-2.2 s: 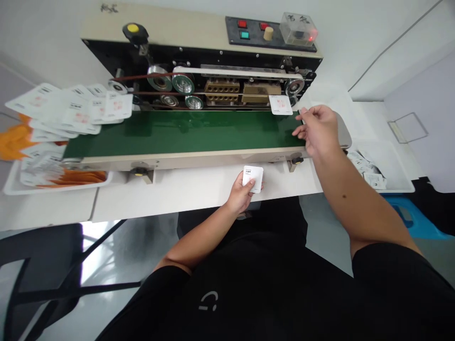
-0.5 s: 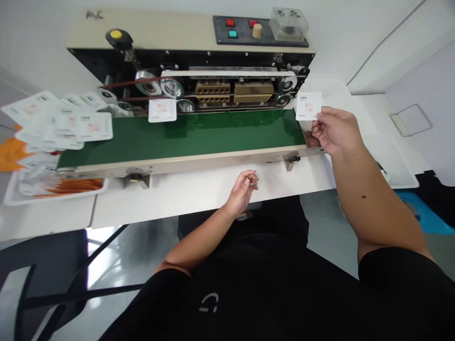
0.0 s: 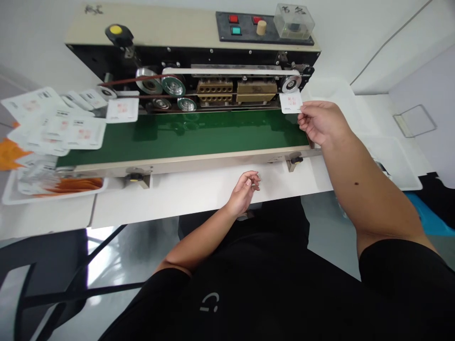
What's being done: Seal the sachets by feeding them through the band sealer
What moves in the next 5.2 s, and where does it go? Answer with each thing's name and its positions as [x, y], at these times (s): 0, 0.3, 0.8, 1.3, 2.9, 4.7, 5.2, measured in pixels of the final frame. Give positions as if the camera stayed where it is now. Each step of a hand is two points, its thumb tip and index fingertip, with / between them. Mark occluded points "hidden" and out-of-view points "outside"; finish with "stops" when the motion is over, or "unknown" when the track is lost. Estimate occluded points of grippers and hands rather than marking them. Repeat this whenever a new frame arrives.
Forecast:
white sachet with red print: [291, 102] [271, 104] [271, 104] [271, 104] [271, 104] hidden hidden
bunch of white sachets: hidden hidden hidden hidden [389, 137] [422, 143] [281, 189]
left hand: [250, 180]/[256, 175] [250, 180]/[256, 175] [252, 179]/[257, 174] [253, 179]/[258, 174] [257, 179]/[258, 174] [256, 179]/[257, 175] [269, 198]/[267, 178]
right hand: [298, 109]/[299, 107] [311, 114]/[311, 111] unknown

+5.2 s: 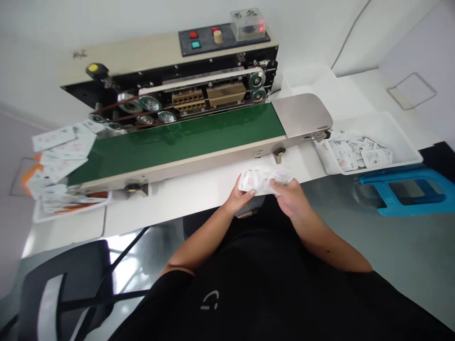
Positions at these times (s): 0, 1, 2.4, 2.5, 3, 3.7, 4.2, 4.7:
bunch of white sachets: [263, 181] [249, 174] [245, 174] [245, 173] [244, 174] [246, 176] [251, 181] [246, 181]
white sachet with red print: hidden hidden [280, 97] [277, 96] [255, 100] [84, 145] stops
white sachet with red print: hidden hidden hidden hidden hidden hidden [259, 173] [285, 137]
left hand: [252, 191]/[251, 173] [250, 178]/[248, 170] [246, 177]/[247, 170] [246, 177]/[247, 170] [246, 178]/[246, 171] [250, 180]/[249, 171] [257, 188]/[255, 178] [252, 184]/[252, 177]
right hand: [270, 181]/[274, 163] [255, 176]/[255, 173] [281, 104]/[286, 98] [278, 103]/[284, 97] [254, 104]/[263, 97] [257, 176]/[257, 169] [263, 169]/[267, 170] [286, 140]/[296, 140]

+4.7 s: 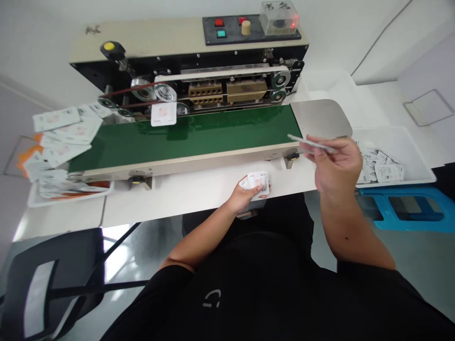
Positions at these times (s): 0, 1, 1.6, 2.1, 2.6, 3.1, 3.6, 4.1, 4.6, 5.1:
white sachet with red print: [311, 144] [281, 97] [244, 103] [244, 103] [244, 103] [244, 103] [244, 103] hidden hidden hidden
white sachet with red print: hidden hidden hidden [265, 184] [280, 180] [319, 100] [296, 95] [268, 100] stops
white sachet with red print: hidden hidden hidden hidden hidden hidden hidden [255, 185] [255, 180] [269, 200]
left hand: [264, 187]/[262, 179] [263, 187]/[262, 178] [261, 184]/[261, 176] [269, 193]/[267, 183] [269, 194]/[268, 185] [266, 191]/[266, 182] [265, 190]/[266, 181] [264, 188]/[262, 180] [263, 182]/[259, 176] [275, 208]/[271, 203]
right hand: [311, 147]/[320, 147] [288, 109]/[288, 102] [269, 180]/[270, 176] [268, 183]/[269, 182] [283, 178]/[281, 179] [318, 109]/[322, 116] [296, 105]/[302, 104] [277, 113]/[281, 112] [276, 180]/[275, 174] [267, 197]/[260, 187]

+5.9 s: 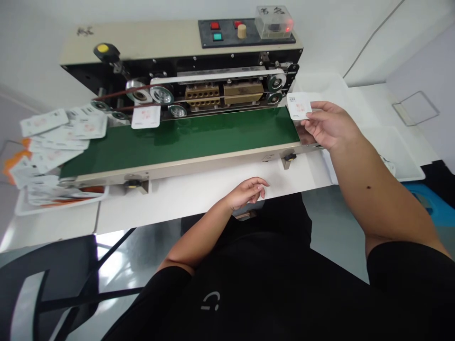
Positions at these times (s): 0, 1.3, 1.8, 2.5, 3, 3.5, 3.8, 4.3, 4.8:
white sachet with red print: [299, 105] [232, 104] [232, 104] [232, 104] [232, 104] hidden hidden hidden hidden
bunch of white sachets: hidden hidden [350, 158] [381, 148] [313, 174] [277, 184] [275, 180] [267, 176] [234, 178]
white sachet with red print: hidden hidden hidden hidden hidden hidden hidden [269, 189] [312, 130]
left hand: [264, 186]/[267, 187] [265, 187]/[267, 186] [264, 185]/[266, 184] [265, 185]/[265, 184] [300, 201]/[286, 172] [280, 190]/[269, 176] [279, 186]/[270, 178] [274, 183]/[259, 175] [233, 178]/[227, 174]

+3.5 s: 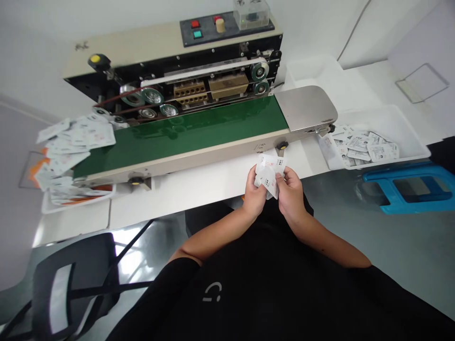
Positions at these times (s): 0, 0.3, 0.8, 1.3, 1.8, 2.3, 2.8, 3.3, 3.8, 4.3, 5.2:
bunch of white sachets: [269, 172] [266, 169] [258, 165] [229, 170] [236, 170] [235, 170] [236, 171] [241, 178] stops
white sachet with red print: hidden hidden [261, 177] [291, 113] [275, 86] [252, 93] [86, 138] stops
white sachet with red print: hidden hidden hidden hidden hidden hidden hidden [237, 165] [247, 153] [272, 96] [250, 91]
left hand: [271, 178]/[261, 165] [270, 174]/[262, 167] [264, 171]/[251, 165] [227, 170]/[222, 167] [232, 172]/[230, 168] [232, 172]/[230, 168] [232, 172]/[231, 167] [239, 176]/[237, 169] [237, 174]/[235, 169] stops
right hand: [276, 173]/[276, 167] [277, 174]/[277, 164] [260, 177]/[266, 180] [293, 113]/[294, 117] [282, 92]/[279, 89] [253, 88]/[260, 90] [249, 161]/[251, 157] [247, 164]/[252, 165] [258, 156]/[263, 151] [288, 98]/[290, 94] [259, 90]/[264, 94]

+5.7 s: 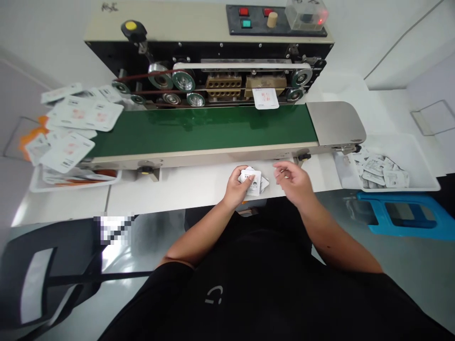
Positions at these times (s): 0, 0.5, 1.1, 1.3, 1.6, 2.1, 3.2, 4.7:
white sachet with black print: hidden hidden [260, 177] [260, 176] [261, 179] [300, 148] [282, 98] [180, 102]
right hand: [273, 172]/[272, 167] [266, 177]/[264, 179] [261, 180]/[264, 175] [261, 180]/[262, 177] [260, 180]/[260, 180] [307, 152]/[311, 146] [296, 103]/[303, 103] [275, 173]/[275, 175]

